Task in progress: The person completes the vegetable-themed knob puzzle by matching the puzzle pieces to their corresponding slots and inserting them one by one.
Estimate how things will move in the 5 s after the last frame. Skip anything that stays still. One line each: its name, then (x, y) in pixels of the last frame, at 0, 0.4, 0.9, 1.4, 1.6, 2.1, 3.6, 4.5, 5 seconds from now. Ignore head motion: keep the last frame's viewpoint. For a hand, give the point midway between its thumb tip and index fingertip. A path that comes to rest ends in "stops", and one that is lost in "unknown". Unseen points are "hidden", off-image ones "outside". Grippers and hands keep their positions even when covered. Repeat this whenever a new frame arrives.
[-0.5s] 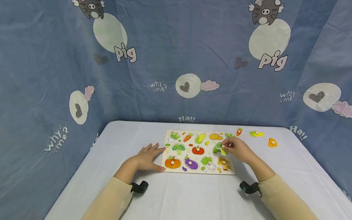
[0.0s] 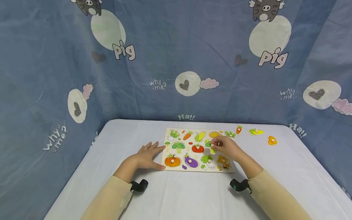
green broccoli puzzle piece: (211, 146) (202, 147) (191, 147) (183, 146) (180, 146) stops
right hand: (206, 146) (197, 147) (186, 146) (178, 145) (175, 145) (173, 146) (173, 144) (190, 138) (205, 137)

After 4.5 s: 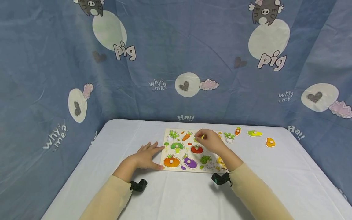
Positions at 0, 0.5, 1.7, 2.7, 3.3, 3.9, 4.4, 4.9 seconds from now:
white radish puzzle piece: (229, 137) hidden (228, 136) (228, 137) (228, 137) (229, 138) (226, 138) (220, 135)
right hand: (190, 138) (204, 138) (221, 137) (222, 137) (222, 137) (223, 137) (220, 136) (214, 134)

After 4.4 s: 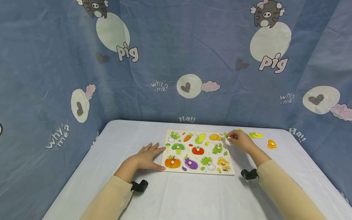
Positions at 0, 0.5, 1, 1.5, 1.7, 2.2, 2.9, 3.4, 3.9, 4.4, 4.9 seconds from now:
white radish puzzle piece: (228, 139) (221, 136) (213, 134) (201, 134) (195, 134) (182, 134) (174, 135) stops
right hand: (221, 138) (215, 136) (207, 134) (195, 134) (189, 134) (177, 134) (169, 134) stops

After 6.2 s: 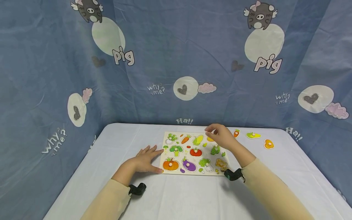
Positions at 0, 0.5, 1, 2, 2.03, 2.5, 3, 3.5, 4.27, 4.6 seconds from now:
orange carrot puzzle piece: (237, 133) hidden hidden (236, 134) (236, 134) (236, 134) (235, 136) (235, 138) (230, 139) (224, 138)
right hand: (200, 133) (218, 132) (229, 132) (231, 132) (231, 132) (229, 133) (228, 135) (229, 137) (223, 137) (219, 138)

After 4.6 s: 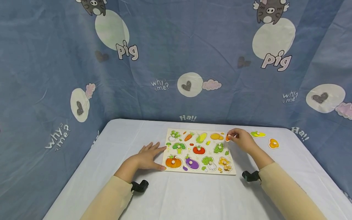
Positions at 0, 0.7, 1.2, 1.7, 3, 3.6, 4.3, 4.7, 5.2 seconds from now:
orange carrot puzzle piece: (228, 137) (212, 135) (200, 135) (191, 136) stops
right hand: (222, 136) (206, 134) (194, 134) (186, 135) (182, 137) (187, 133) (202, 133) (211, 134) (226, 133)

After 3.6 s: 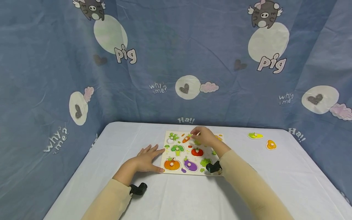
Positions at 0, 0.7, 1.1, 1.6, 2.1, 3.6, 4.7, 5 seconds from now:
yellow-green corn puzzle piece: (256, 136) (256, 136) (256, 136) (256, 136) hidden (255, 136) (251, 139) (249, 140)
right hand: (186, 135) (200, 134) (209, 136) (223, 134) (235, 133) (250, 134) (244, 138) (243, 138)

